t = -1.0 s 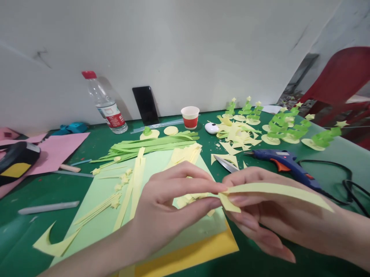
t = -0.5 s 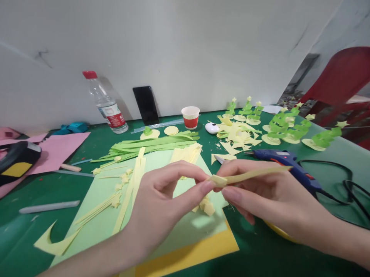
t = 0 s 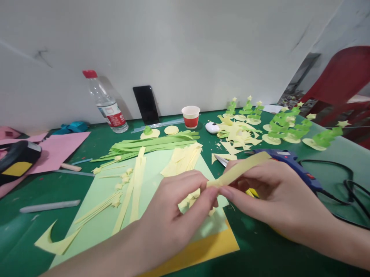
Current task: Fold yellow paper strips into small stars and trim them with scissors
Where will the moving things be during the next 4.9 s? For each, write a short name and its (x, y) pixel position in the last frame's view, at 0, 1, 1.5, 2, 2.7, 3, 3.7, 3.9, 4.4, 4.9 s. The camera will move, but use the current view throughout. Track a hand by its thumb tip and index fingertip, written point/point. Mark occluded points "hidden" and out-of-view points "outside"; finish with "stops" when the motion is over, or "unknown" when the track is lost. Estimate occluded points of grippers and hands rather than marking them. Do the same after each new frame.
yellow paper strip folded into a pentagon: (228, 175) (206, 204) (215, 184) (205, 196) (211, 203) (216, 193) (223, 186) (219, 181) (224, 189) (221, 185)
left hand: (213, 184)/(212, 216) (210, 196)/(194, 225) (223, 195)/(218, 196) (203, 187)/(216, 207) (212, 190)/(216, 213) (209, 190)/(222, 206) (220, 192)/(224, 206) (219, 187)/(216, 198) (237, 205)/(223, 206) (218, 188)/(221, 203)
right hand: (216, 189)/(223, 215) (212, 222)/(224, 209) (216, 202)/(244, 211) (208, 179)/(225, 204) (217, 192)/(232, 213) (221, 185)/(240, 211) (223, 180)/(240, 210) (220, 182)/(223, 191) (224, 187)/(221, 196) (220, 187)/(232, 209)

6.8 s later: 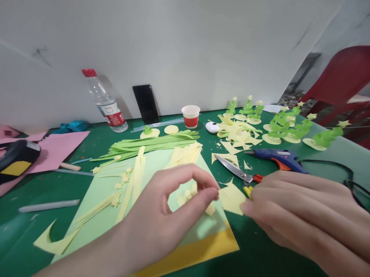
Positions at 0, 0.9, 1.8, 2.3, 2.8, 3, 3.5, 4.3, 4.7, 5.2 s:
yellow paper strip folded into a pentagon: (232, 199) (222, 199) (219, 180) (213, 181) (228, 212) (232, 215) (224, 208) (205, 183) stops
scissors with red and yellow handles: (247, 178) (247, 178) (247, 178) (247, 178) (247, 178) (247, 178) (249, 179) (260, 189) (244, 201) (243, 198)
left hand: (217, 185)/(218, 204) (223, 193)/(218, 216) (214, 184)/(220, 206) (215, 183)/(210, 214) (237, 214)/(226, 251) (239, 218)/(231, 246) (221, 206)/(217, 234) (208, 183)/(210, 202) (209, 187)/(204, 207) (207, 193)/(201, 208)
right hand: (262, 207)/(237, 218) (223, 211)/(224, 229) (215, 184)/(238, 228) (210, 180)/(227, 200) (230, 211)/(249, 233) (229, 208)/(249, 234) (262, 194)/(255, 177) (270, 204)/(249, 172) (273, 223)/(241, 173) (271, 211)/(242, 172)

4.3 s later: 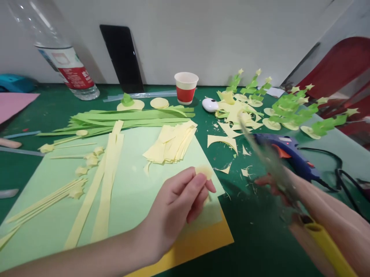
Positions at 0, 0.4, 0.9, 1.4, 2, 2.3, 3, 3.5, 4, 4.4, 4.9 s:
yellow paper strip folded into a pentagon: (203, 172) (204, 172) (204, 171) (204, 171) (207, 176) (215, 190) (234, 220) (245, 212) (251, 214) (248, 211) (248, 214)
scissors with red and yellow handles: (286, 185) (258, 199) (256, 194) (254, 193) (259, 160) (251, 160) (287, 165) stops
left hand: (208, 173)/(210, 197) (208, 178)/(201, 205) (205, 184)/(197, 206) (204, 173)/(203, 201) (208, 176)/(216, 203) (219, 190)/(212, 228) (238, 208)/(219, 265) (232, 207)/(233, 238) (259, 216)/(257, 235) (240, 222)/(246, 241) unknown
right hand: (281, 199)/(260, 160) (277, 217)/(254, 161) (278, 205)/(255, 159) (280, 203)/(258, 162) (271, 179)/(264, 150) (264, 172)/(260, 162) (234, 220)/(229, 218) (253, 218)/(233, 213) (262, 209)/(244, 215) unknown

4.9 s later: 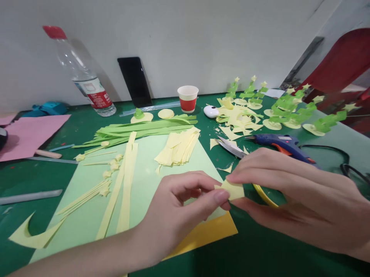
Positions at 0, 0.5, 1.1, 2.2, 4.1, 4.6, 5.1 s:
yellow paper strip folded into a pentagon: (232, 190) (231, 192) (229, 195) (225, 188) (210, 198) stops
long yellow paper strip: (117, 189) (117, 189) (117, 189) (117, 189) (117, 189) (102, 195) (155, 208)
left hand: (229, 193)/(230, 220) (233, 198)/(237, 221) (231, 188)/(211, 218) (220, 183)/(217, 210) (131, 153)/(133, 146) (125, 157)/(137, 144) unknown
right hand: (232, 187)/(221, 187) (236, 190)/(216, 192) (228, 191)/(218, 196) (224, 192)/(232, 192) unknown

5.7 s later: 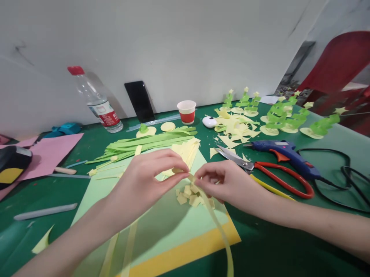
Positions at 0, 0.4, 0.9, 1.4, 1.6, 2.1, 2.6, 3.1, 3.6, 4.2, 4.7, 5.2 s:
long yellow paper strip: (220, 227) (221, 224) (225, 225) (190, 212) (191, 196) (177, 193) (180, 197) (180, 207) (200, 216) (212, 212) (228, 199) (234, 218)
left hand: (187, 174)/(187, 181) (198, 165)/(192, 172) (159, 134)/(169, 138) (192, 168)/(197, 175) (198, 173)/(205, 176) (197, 167)/(196, 172) (194, 166)/(191, 179) (200, 174)/(194, 195) (194, 183)/(198, 200) (184, 198)/(214, 214) (207, 186)/(221, 184) (207, 191)/(211, 189)
right hand: (193, 187)/(197, 194) (193, 183)/(201, 189) (194, 186)/(206, 188) (200, 171)/(208, 154) (200, 176)/(212, 157) (192, 182)/(201, 168) (208, 179)/(212, 192) (189, 187)/(201, 183) (190, 180)/(206, 184) (203, 174)/(215, 171) (209, 182)/(206, 164) (206, 189)/(203, 171)

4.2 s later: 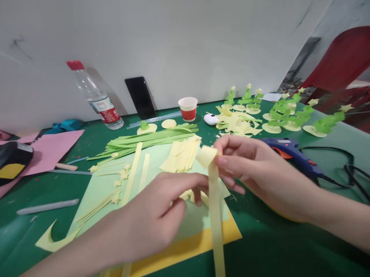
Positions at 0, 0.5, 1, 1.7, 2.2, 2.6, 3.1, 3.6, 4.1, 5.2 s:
long yellow paper strip: (215, 208) (231, 195) (237, 214) (228, 198) (228, 195) (227, 194) (226, 199) (239, 193) (237, 200) (216, 192)
left hand: (186, 194)/(216, 210) (209, 182)/(225, 180) (209, 188)/(214, 185) (202, 172)/(208, 168) (203, 176)/(224, 174) (200, 178)/(214, 181) (207, 178)/(206, 189) (196, 181)/(223, 174) (208, 181)/(213, 178) (208, 181)/(211, 183)
right hand: (206, 170)/(218, 167) (211, 178)/(209, 159) (209, 185)/(206, 167) (204, 177)/(214, 194) (211, 174)/(219, 191) (207, 176)/(210, 188) (201, 184)/(208, 190) (212, 171)/(218, 184) (205, 178)/(213, 187) (220, 190)/(240, 204)

